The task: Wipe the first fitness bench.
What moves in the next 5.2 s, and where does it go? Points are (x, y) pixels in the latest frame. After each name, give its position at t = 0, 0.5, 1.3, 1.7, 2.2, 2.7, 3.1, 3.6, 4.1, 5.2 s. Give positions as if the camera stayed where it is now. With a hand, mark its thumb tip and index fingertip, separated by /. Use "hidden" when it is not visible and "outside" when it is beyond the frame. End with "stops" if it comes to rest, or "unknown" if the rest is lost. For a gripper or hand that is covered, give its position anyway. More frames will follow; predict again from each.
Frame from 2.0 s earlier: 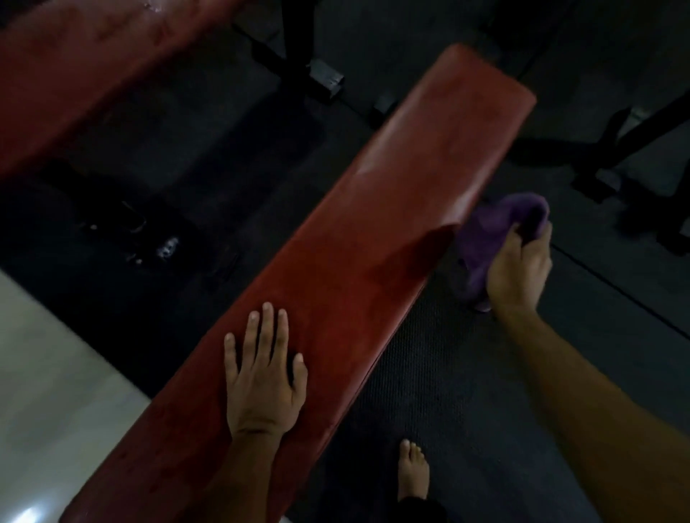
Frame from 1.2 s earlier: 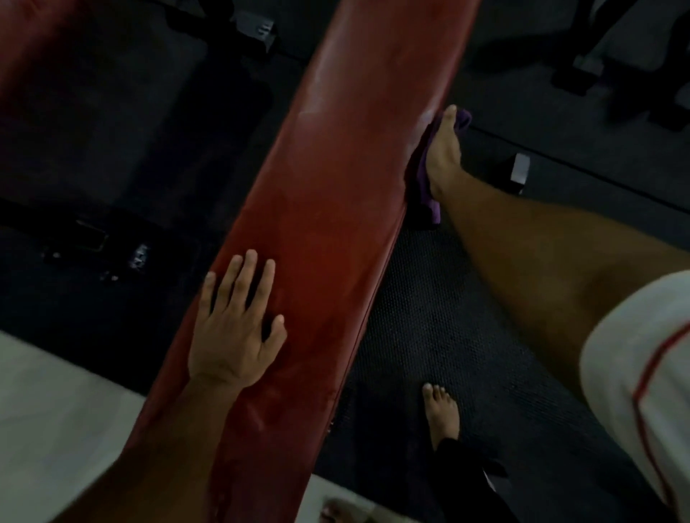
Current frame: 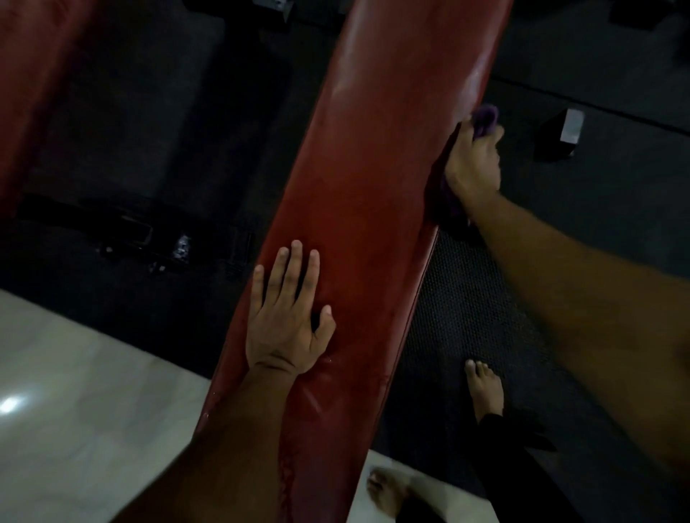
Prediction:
purple cleaning cloth: (461, 167) (410, 372) (404, 327) (368, 411) (379, 374) (309, 268) (274, 341) (318, 246) (355, 416) (381, 387)
left hand: (325, 303)/(306, 253) (324, 304)/(308, 254) (281, 440)/(255, 397) stops
right hand: (465, 132)/(473, 140) (404, 321)/(418, 314) (364, 353)/(364, 302) (350, 444)/(309, 411) (354, 408)/(334, 361) (275, 273)/(275, 215) (260, 373)/(233, 332) (287, 253)/(277, 213) (352, 397)/(330, 356) (398, 337)/(417, 316)

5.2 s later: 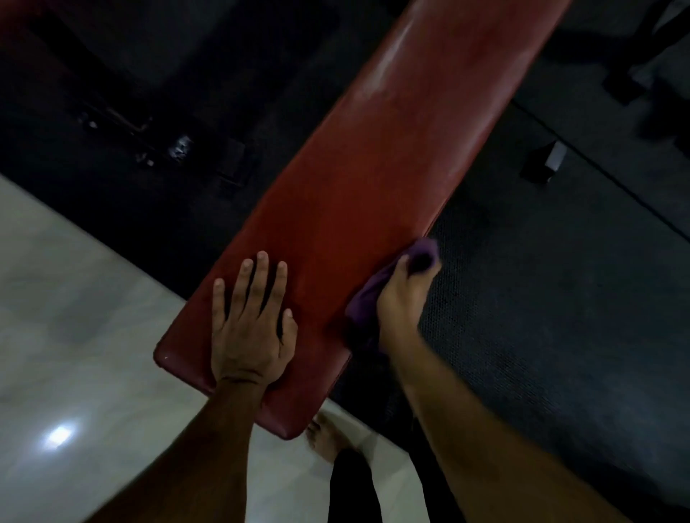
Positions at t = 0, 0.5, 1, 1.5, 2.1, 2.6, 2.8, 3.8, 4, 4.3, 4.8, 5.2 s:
purple cleaning cloth: (383, 291) (435, 215) (439, 250) (374, 73) (271, 184) (329, 117) (297, 163) (358, 419) outside outside outside outside
left hand: (284, 310)/(272, 262) (285, 309)/(272, 263) (286, 310)/(274, 263) (287, 310)/(277, 263) (288, 312)/(277, 263) (288, 311)/(276, 262) (287, 311)/(276, 264) (245, 313)/(257, 262) (112, 283)/(159, 229) (27, 261)/(102, 228) (156, 145)/(213, 158) (265, 109)/(330, 143)
right hand: (414, 246)/(431, 236) (457, 176)/(482, 174) (429, 209)/(438, 177) (317, 107)/(338, 98) (222, 241)/(236, 234) (267, 165)/(278, 159) (238, 206)/(255, 205) (374, 399)/(361, 360) outside/(328, 470) outside/(278, 513) (304, 490)/(307, 458) (37, 477)/(127, 474)

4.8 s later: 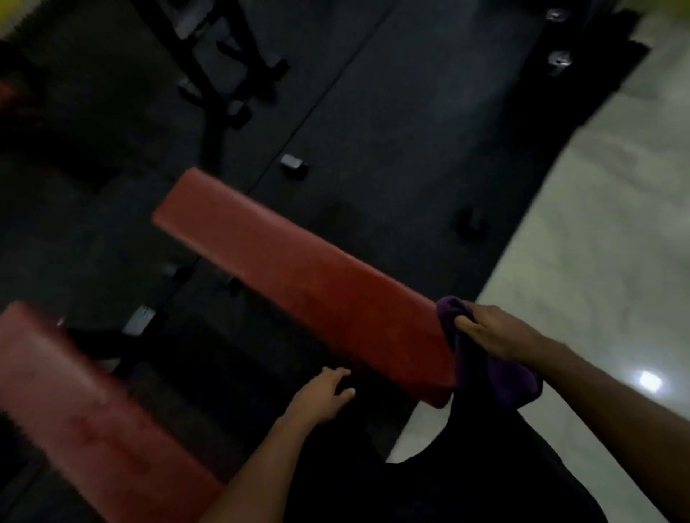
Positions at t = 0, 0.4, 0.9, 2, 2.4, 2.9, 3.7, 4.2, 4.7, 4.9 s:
purple cleaning cloth: (483, 356) (466, 435) (406, 371) (430, 377) (384, 327) (413, 368) (443, 351) (413, 304) (444, 305) (412, 286)
left hand: (349, 386)/(345, 369) (333, 343)/(337, 318) (361, 317)/(381, 299) (360, 309)/(383, 297) (359, 308)/(383, 297) (358, 309)/(380, 296) (327, 301)/(353, 301) (327, 301)/(354, 302) (354, 333)/(383, 337) (352, 330)/(382, 336)
right hand: (457, 319)/(452, 319) (459, 390)/(466, 377) (398, 362)/(426, 347) (443, 364)/(460, 376) (377, 324)/(397, 316) (417, 362)/(438, 364) (449, 335)/(468, 340) (411, 286)/(421, 282) (421, 284)/(421, 276) (379, 267)/(381, 265)

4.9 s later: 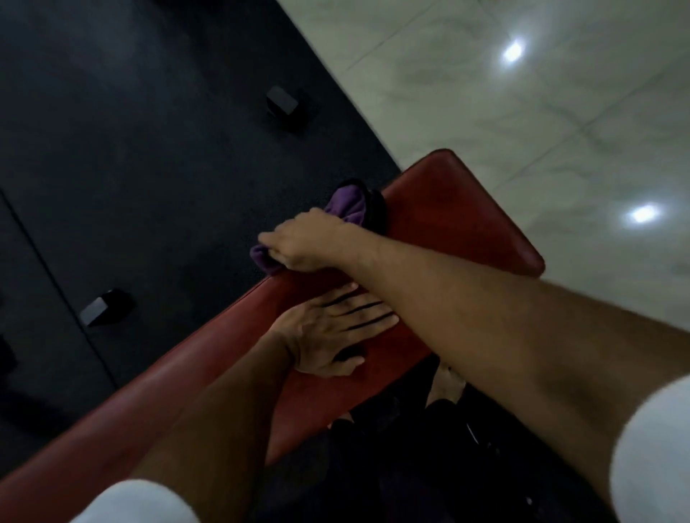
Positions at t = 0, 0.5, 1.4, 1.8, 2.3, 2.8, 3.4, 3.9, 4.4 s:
purple cleaning cloth: (329, 221) (435, 169) (452, 186) (532, 251) (487, 203) (503, 305) (373, 399) (407, 371) outside
left hand: (359, 352)/(390, 309) (357, 349)/(388, 307) (396, 322)/(406, 272) (396, 318)/(405, 269) (393, 317)/(405, 269) (392, 316)/(404, 269) (365, 311)/(386, 272) (343, 323)/(360, 283) (252, 423)/(270, 372)
right hand: (271, 263)/(273, 256) (399, 164)/(403, 162) (422, 160)/(426, 135) (512, 229)/(502, 204) (456, 180)/(465, 152) (533, 264)/(546, 257) (389, 381)/(420, 372) (420, 347)/(428, 343) (318, 495)/(351, 434)

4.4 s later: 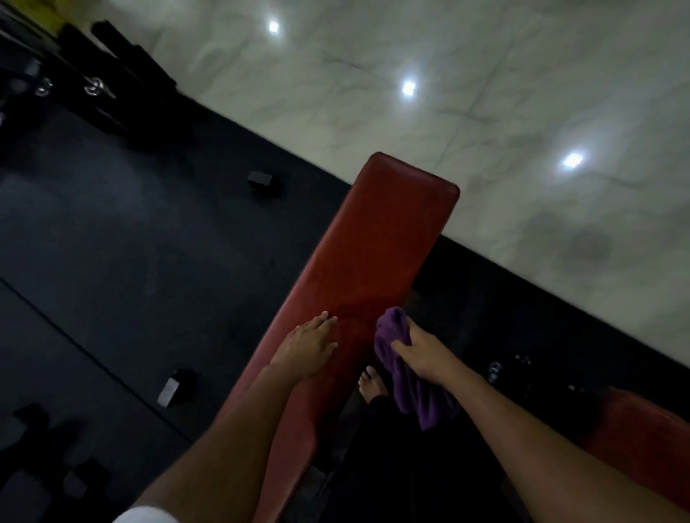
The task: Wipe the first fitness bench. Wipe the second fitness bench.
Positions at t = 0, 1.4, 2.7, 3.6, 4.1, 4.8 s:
purple cleaning cloth: (410, 369) outside outside outside outside outside
left hand: (335, 341)/(332, 314) outside outside outside outside outside
right hand: (388, 342)/(394, 318) outside outside outside outside outside

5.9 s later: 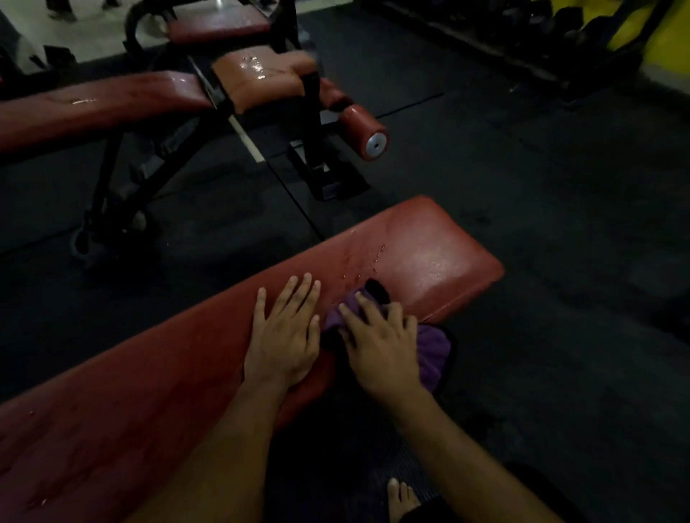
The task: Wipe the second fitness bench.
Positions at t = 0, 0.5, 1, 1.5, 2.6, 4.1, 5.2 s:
purple cleaning cloth: (390, 334) (409, 319) (402, 250) (332, 292) (335, 339) (251, 331) (212, 410)
left hand: (312, 316)/(313, 283) (308, 316)/(313, 284) (257, 341)/(250, 306) (254, 342)/(249, 307) (230, 376)/(201, 342) (162, 378)/(134, 347) (111, 406)/(88, 372)
right hand: (346, 331)/(349, 309) (378, 313)/(379, 291) (378, 227)/(385, 205) (300, 289)/(294, 266) (296, 324)/(291, 302) (218, 309)/(218, 299) (187, 421)/(159, 398)

